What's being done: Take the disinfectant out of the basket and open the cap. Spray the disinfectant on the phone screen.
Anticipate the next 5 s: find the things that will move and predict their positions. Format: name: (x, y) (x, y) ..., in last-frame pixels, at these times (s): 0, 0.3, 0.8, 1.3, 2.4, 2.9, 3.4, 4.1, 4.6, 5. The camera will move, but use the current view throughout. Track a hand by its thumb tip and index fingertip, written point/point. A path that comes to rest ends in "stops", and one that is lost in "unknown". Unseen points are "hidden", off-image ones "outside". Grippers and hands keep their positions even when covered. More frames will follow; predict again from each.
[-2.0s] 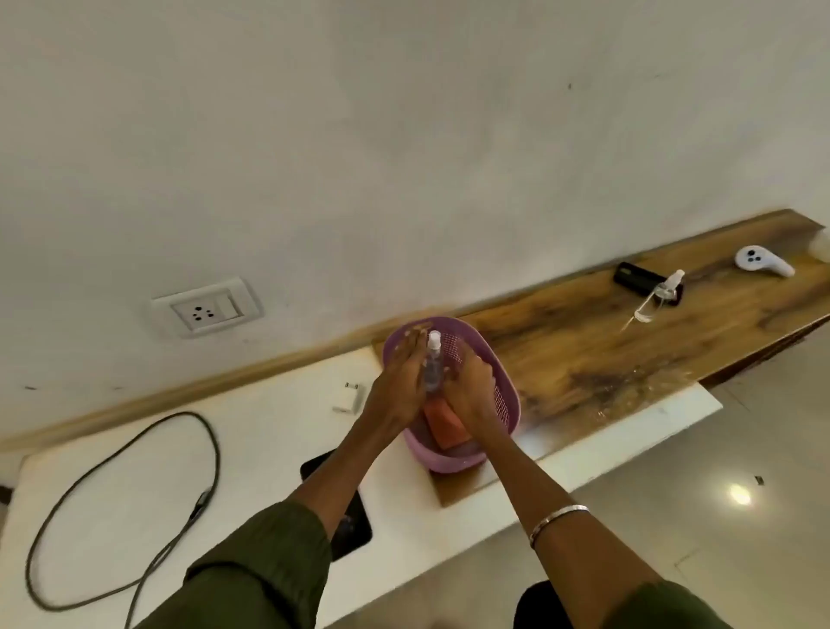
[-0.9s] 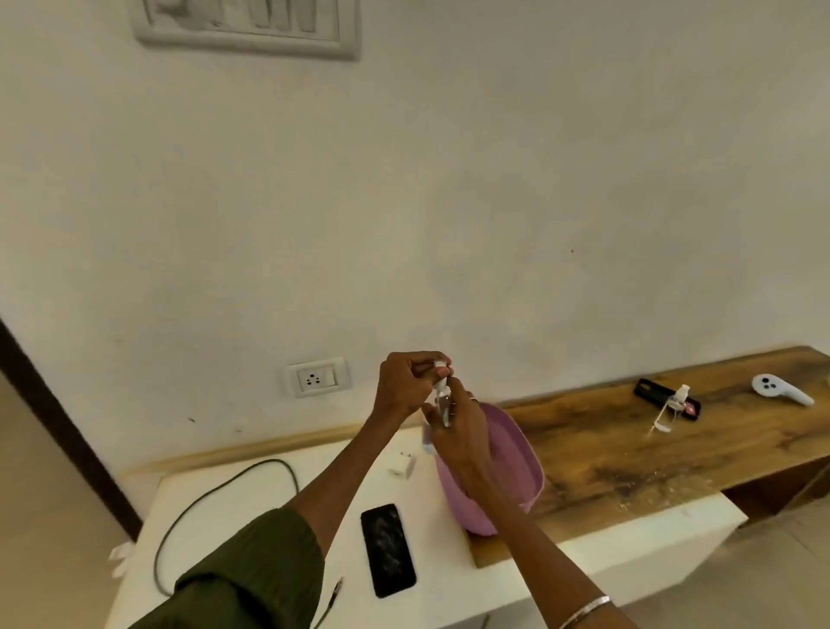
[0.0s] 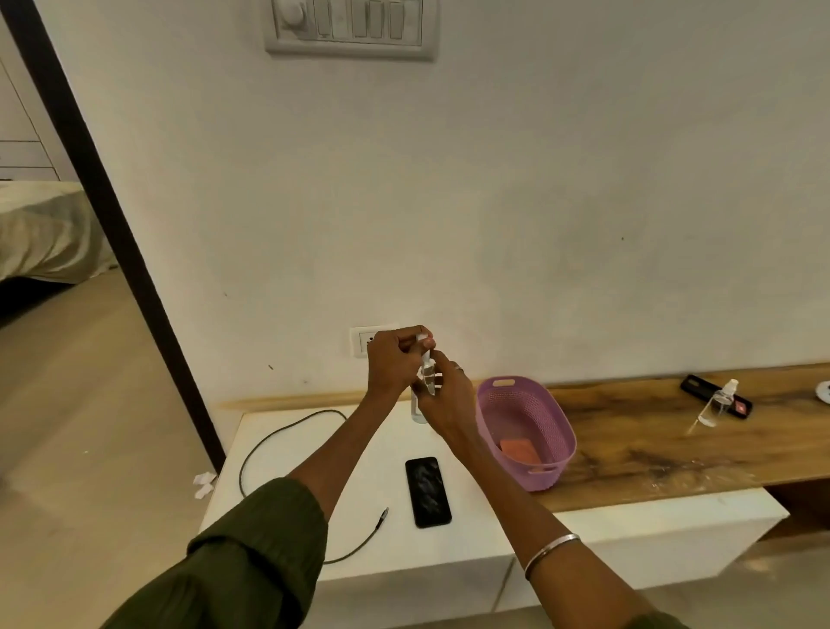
clear spray bottle: (424, 381) (426, 381) (419, 390) (423, 409) (437, 450) (458, 479) (462, 478) (480, 490) (480, 489) (469, 479)
small clear bottle cap: (423, 340) (417, 343) (424, 341) (402, 344) (372, 475) hidden hidden hidden hidden (376, 475)
left hand: (425, 344)/(433, 345) (422, 341)/(427, 340) (428, 345)/(441, 344) (409, 350)/(406, 346) (376, 494)/(358, 473) (434, 528)/(414, 455) (432, 527)/(413, 457) (432, 527)/(413, 456) (399, 492)/(387, 452) (369, 489)/(377, 481)
right hand: (412, 379)/(420, 359) (413, 385)/(419, 358) (411, 378)/(417, 363) (413, 409)/(427, 385) (435, 437)/(450, 404) (450, 466)/(450, 439) (453, 473)/(457, 444) (471, 493)/(479, 466) (470, 484)/(479, 458) (458, 477)/(468, 449)

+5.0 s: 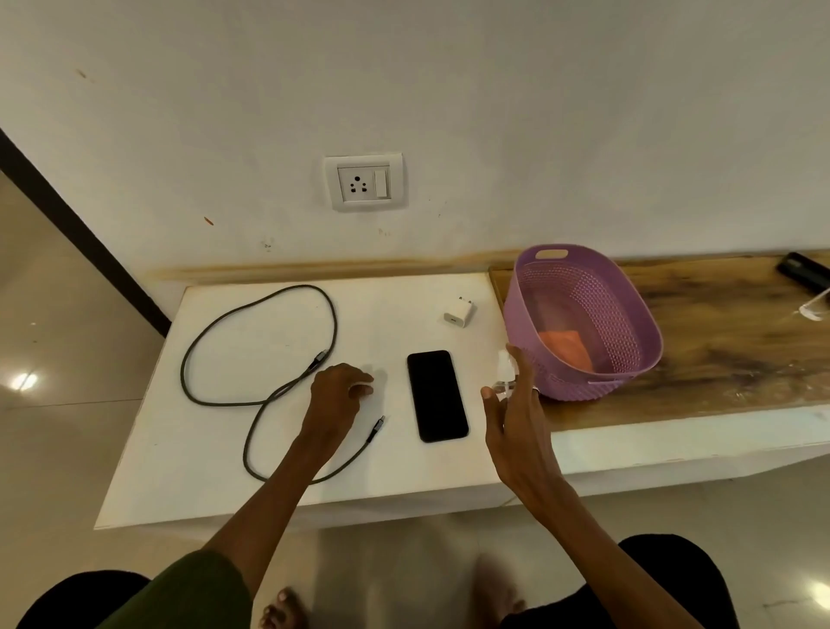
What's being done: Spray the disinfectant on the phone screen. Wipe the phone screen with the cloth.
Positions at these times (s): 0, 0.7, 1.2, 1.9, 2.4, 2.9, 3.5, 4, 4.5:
clear spray bottle: (503, 390) (413, 352) (389, 366) (397, 365) (403, 357) (407, 357) (435, 353) (568, 257) (547, 284)
small clear bottle cap: (367, 374) (389, 291) (380, 300) (388, 300) (390, 302) (400, 292) (423, 293) (599, 218) (563, 252)
left hand: (357, 391)/(368, 382) (397, 295)/(400, 281) (377, 297)/(392, 290) (386, 288)/(397, 285) (401, 288)/(398, 279) (396, 287)/(407, 280) (411, 288)/(427, 273) (424, 414)/(401, 351) (430, 450)/(401, 349)
right hand: (485, 387)/(504, 349) (390, 344)/(407, 313) (376, 331)/(368, 327) (378, 328)/(374, 321) (374, 330)/(381, 305) (382, 325)/(387, 302) (417, 320)/(422, 301) (557, 249)/(573, 236) (537, 281)/(547, 266)

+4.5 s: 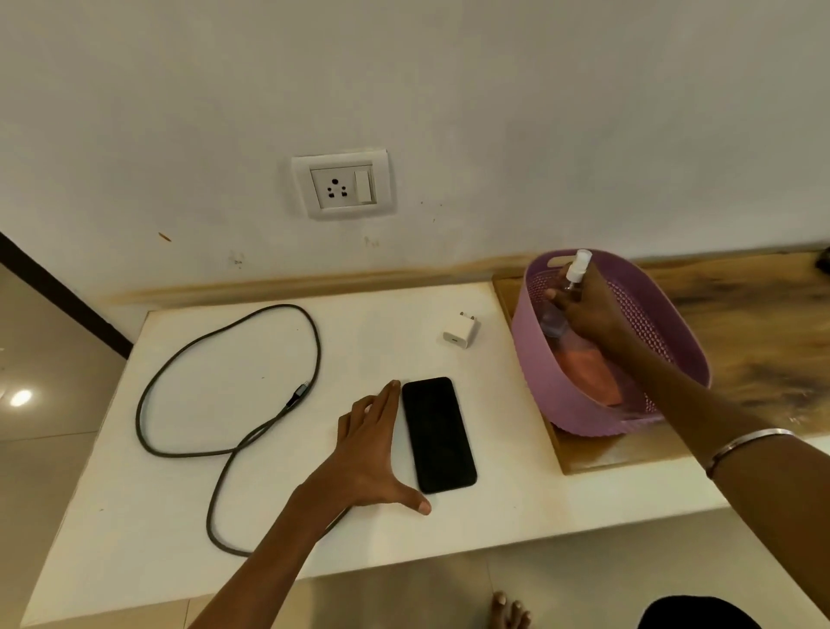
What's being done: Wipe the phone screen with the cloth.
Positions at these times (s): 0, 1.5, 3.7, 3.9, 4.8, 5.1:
orange cloth: (590, 374) (437, 383) (431, 425) (439, 415) (424, 440) (435, 442)
left hand: (431, 505)/(395, 380) (439, 494)/(401, 364) (436, 487)/(405, 370) (437, 491)/(407, 374) stops
right hand: (551, 294)/(562, 276) (454, 398)/(442, 361) (464, 444)/(420, 411) (467, 445)/(432, 400) (434, 473)/(419, 420) (462, 468)/(433, 416)

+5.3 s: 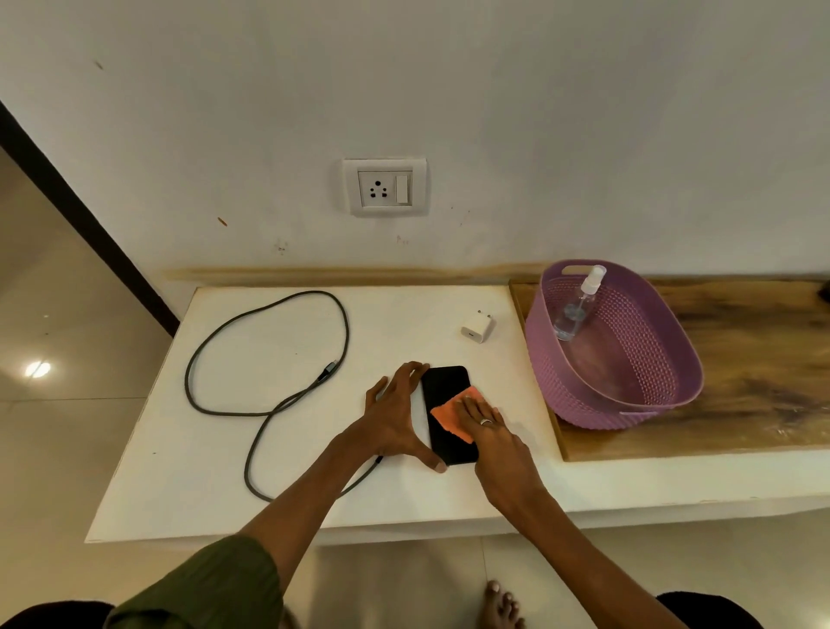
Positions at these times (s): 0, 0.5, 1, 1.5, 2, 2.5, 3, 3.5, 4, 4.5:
orange cloth: (458, 414) (469, 423) (449, 446) (454, 458) (475, 466) (469, 410) (448, 372) (435, 383) (443, 439) (444, 454)
right hand: (472, 445)/(462, 393) (491, 455)/(476, 403) (472, 479)/(448, 428) (469, 495)/(453, 438) (496, 505)/(485, 443) (474, 441)/(473, 392) (442, 398)/(445, 364) (441, 415)/(425, 377) (442, 466)/(438, 434) (450, 503)/(438, 433)

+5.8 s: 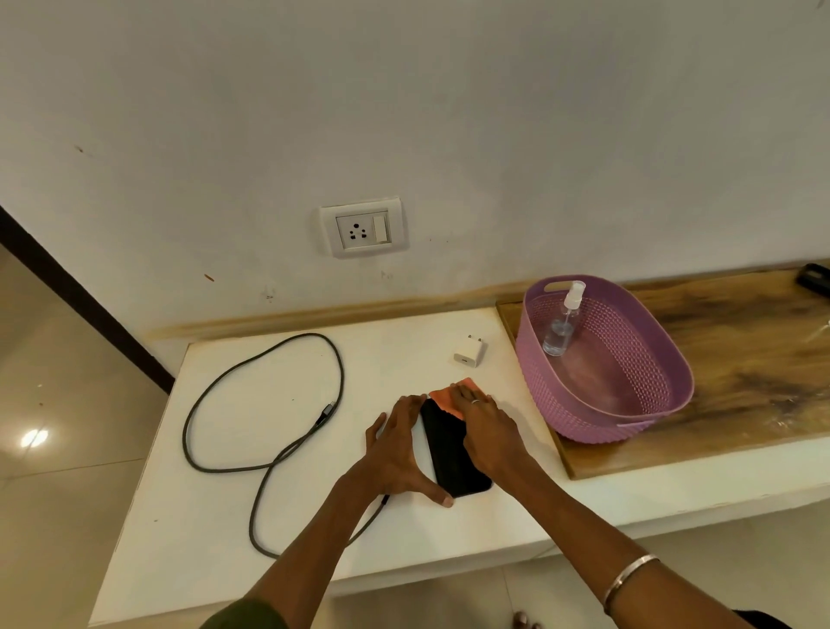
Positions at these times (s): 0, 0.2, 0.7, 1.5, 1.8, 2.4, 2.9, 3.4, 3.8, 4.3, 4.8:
orange cloth: (456, 398) (436, 408) (446, 426) (449, 436) (449, 441) (473, 442) (449, 468) (452, 469) (472, 462) (452, 481) (465, 500)
right hand: (455, 428)/(457, 387) (431, 441)/(426, 401) (471, 454)/(441, 410) (469, 467)/(447, 419) (454, 481)/(444, 425) (496, 476)/(473, 424) (479, 492)/(442, 453) (474, 503)/(448, 452) (498, 486)/(468, 441) (477, 518)/(446, 467) (489, 540)/(456, 483)

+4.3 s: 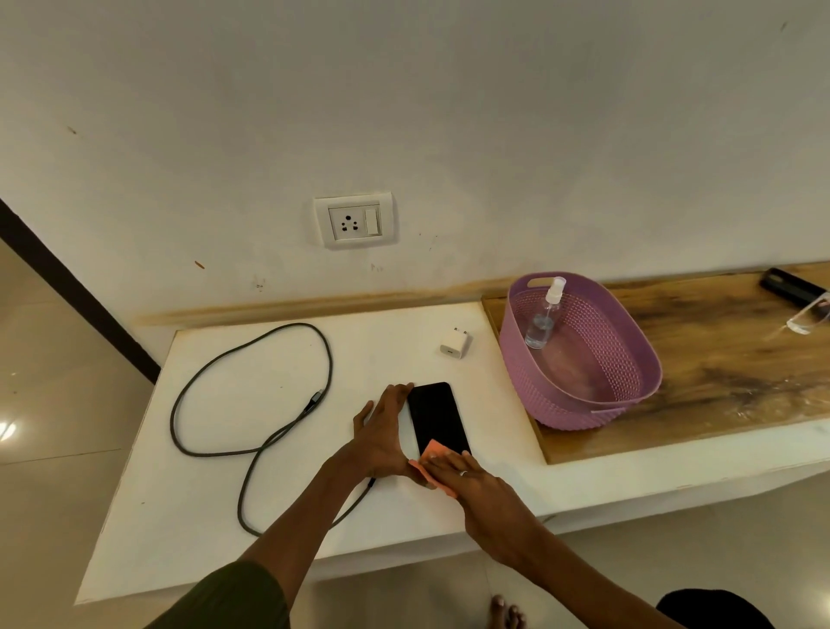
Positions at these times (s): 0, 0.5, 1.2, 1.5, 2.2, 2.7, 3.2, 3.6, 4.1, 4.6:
orange cloth: (436, 466) (448, 483) (462, 460) (452, 427) (425, 393) (425, 428) (435, 463) (464, 478) (463, 452) (441, 387)
right hand: (459, 500)/(430, 451) (470, 521)/(440, 467) (483, 496)/(465, 438) (464, 460)/(455, 414) (419, 424)/(419, 386) (430, 474)/(415, 426) (450, 491)/(427, 459) (488, 519)/(462, 463) (483, 485)/(465, 435) (438, 412)/(443, 384)

